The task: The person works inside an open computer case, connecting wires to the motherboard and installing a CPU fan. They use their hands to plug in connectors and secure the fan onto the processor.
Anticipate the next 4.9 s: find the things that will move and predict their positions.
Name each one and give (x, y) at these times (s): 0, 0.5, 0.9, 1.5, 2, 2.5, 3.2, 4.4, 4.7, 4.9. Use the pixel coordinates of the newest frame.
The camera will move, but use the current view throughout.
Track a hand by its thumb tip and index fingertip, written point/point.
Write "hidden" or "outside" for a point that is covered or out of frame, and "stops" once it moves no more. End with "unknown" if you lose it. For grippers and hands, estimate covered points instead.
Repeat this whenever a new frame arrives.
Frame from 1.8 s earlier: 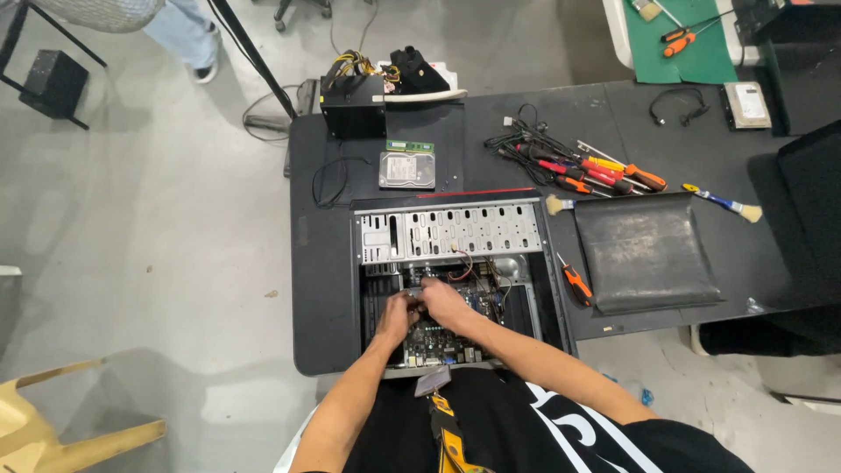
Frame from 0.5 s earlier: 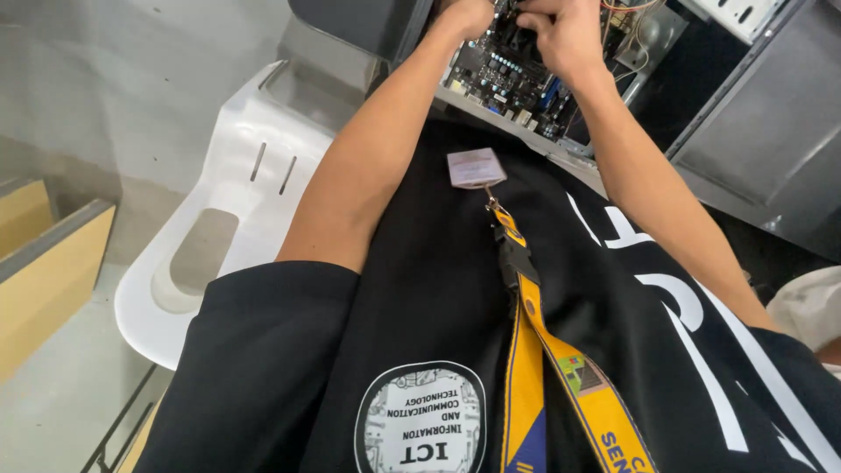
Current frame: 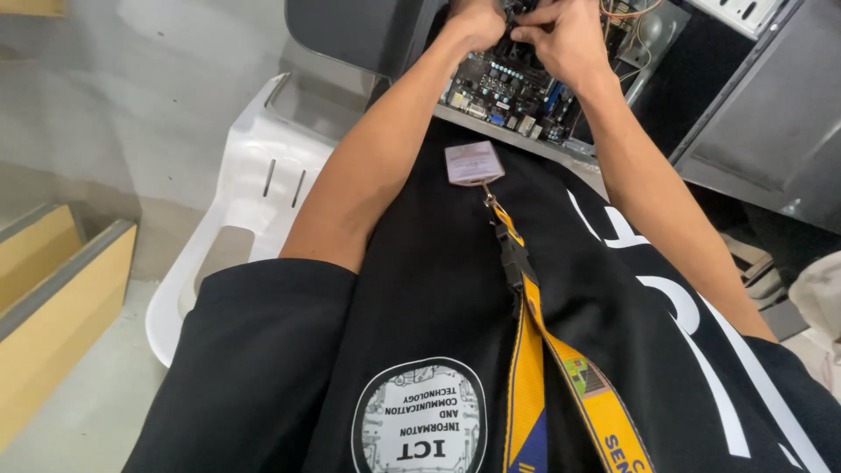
black CPU cooler fan: (522, 37) (523, 38) (519, 42) (519, 43) (524, 45) (533, 46) (536, 45) (544, 49) (549, 53) (553, 54)
left hand: (499, 21)/(492, 20) (499, 30)/(489, 17) (497, 31)/(494, 31) (498, 36)/(495, 35) (499, 34)/(504, 40) (493, 23)/(496, 21) (485, 23)/(492, 30) (517, 23)/(510, 29) (536, 6)/(519, 30) (543, 17)/(522, 31)
right hand: (512, 29)/(517, 24) (530, 38)/(530, 37) (525, 37)/(528, 37) (516, 33)/(516, 29) (507, 34)/(515, 21) (512, 23)/(512, 26) (560, 12)/(551, 8) (564, 59)/(564, 60) stops

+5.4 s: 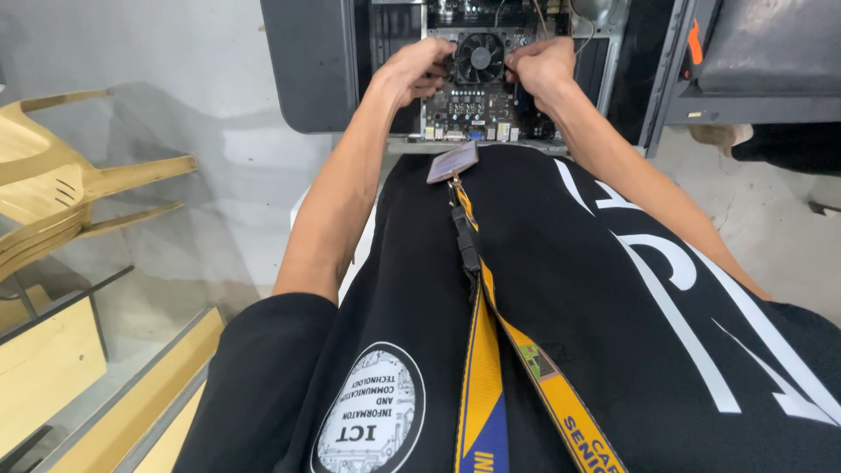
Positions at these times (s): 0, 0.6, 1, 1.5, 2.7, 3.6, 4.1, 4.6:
left hand: (452, 50)/(450, 60) (451, 68)/(449, 67) (442, 79)/(440, 76) (470, 98)/(470, 19) outside/(519, 2) outside outside outside
right hand: (509, 58)/(513, 62) (505, 57)/(508, 63) (507, 55)/(512, 60) (496, 81)/(495, 11) (537, 60)/(533, 49) (533, 10)/(545, 4) outside (531, 11)/outside

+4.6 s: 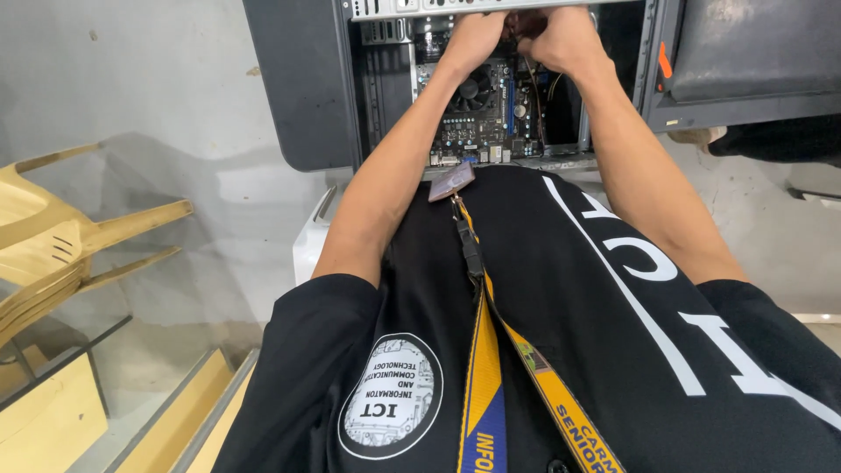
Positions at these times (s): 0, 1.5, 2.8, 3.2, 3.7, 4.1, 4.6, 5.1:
left hand: (507, 12)/(509, 20) (509, 12)/outside (485, 39)/(490, 43) (478, 38)/(482, 32) (469, 81)/(467, 60) (490, 85)/(504, 64) (487, 74)/(487, 44) (450, 86)/(459, 65)
right hand: (518, 45)/(523, 27) (530, 38)/(534, 41) (527, 47)/(538, 39) (519, 51)/(546, 23) (527, 62)/(527, 42) (534, 54)/(543, 35) (529, 67)/(533, 49) (466, 110)/(472, 59)

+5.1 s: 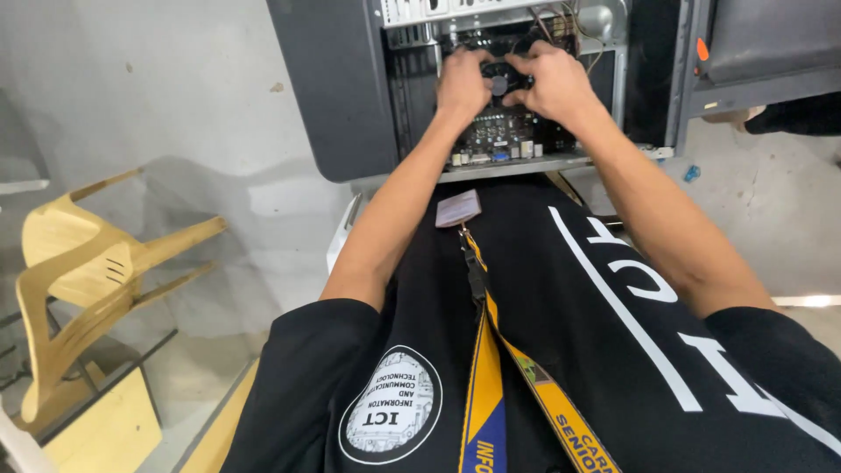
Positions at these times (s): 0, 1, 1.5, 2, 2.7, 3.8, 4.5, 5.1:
left hand: (486, 82)/(494, 60) outside unknown
right hand: (505, 104)/(509, 53) (551, 78)/(568, 48) (742, 192)/(737, 190) (740, 62)/(731, 65) (547, 53)/(533, 40) (559, 51)/(552, 42) (542, 55)/(540, 36) (538, 49)/(534, 43)

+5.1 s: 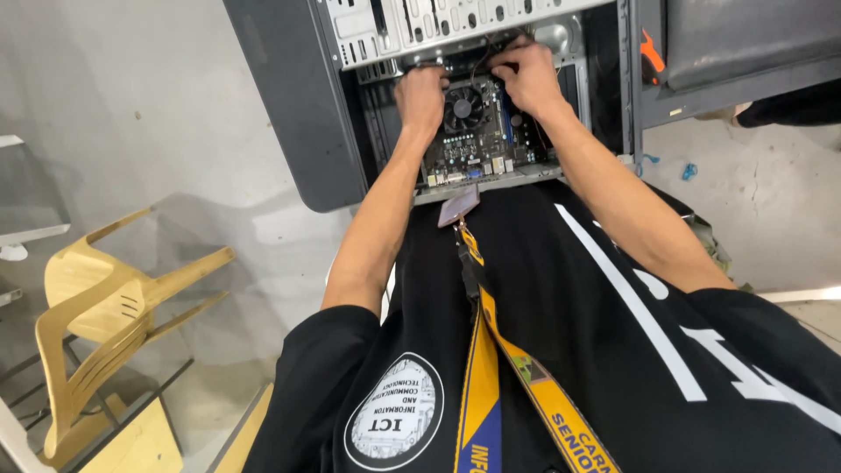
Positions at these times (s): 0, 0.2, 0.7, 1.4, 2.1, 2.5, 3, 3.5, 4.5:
green RAM stick: (468, 74) (467, 77) (452, 79) (457, 79) (452, 80) (451, 83) (455, 82) stops
left hand: (438, 87)/(447, 83) (438, 88)/(445, 79) (410, 91)/(409, 78) (420, 90)/(421, 84) (413, 91)/(409, 87) (404, 99)/(407, 99) (423, 79)/(407, 99) (423, 77)/(415, 93) (432, 75)/(415, 87)

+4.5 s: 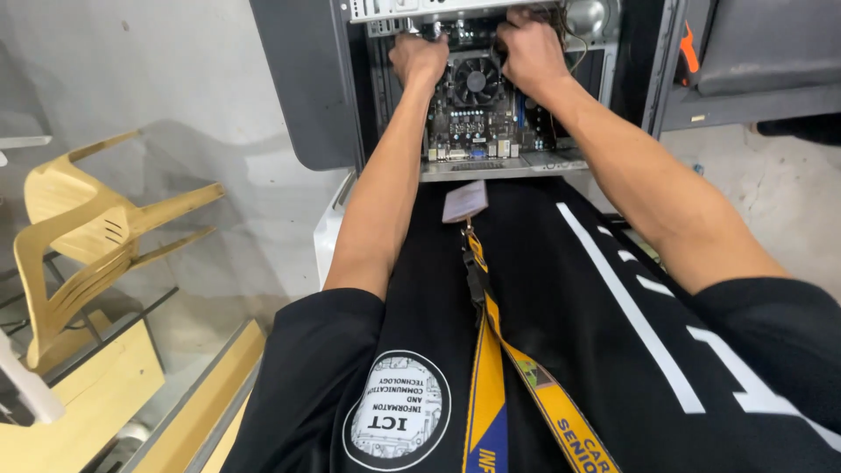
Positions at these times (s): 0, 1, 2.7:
green RAM stick: (472, 47) (486, 46) (308, 9)
left hand: (444, 35)/(424, 44) (446, 37)/(412, 61) (378, 198)/(423, 213)
right hand: (518, 48)/(510, 43) (537, 81)/(526, 47) (353, 200)/(338, 184)

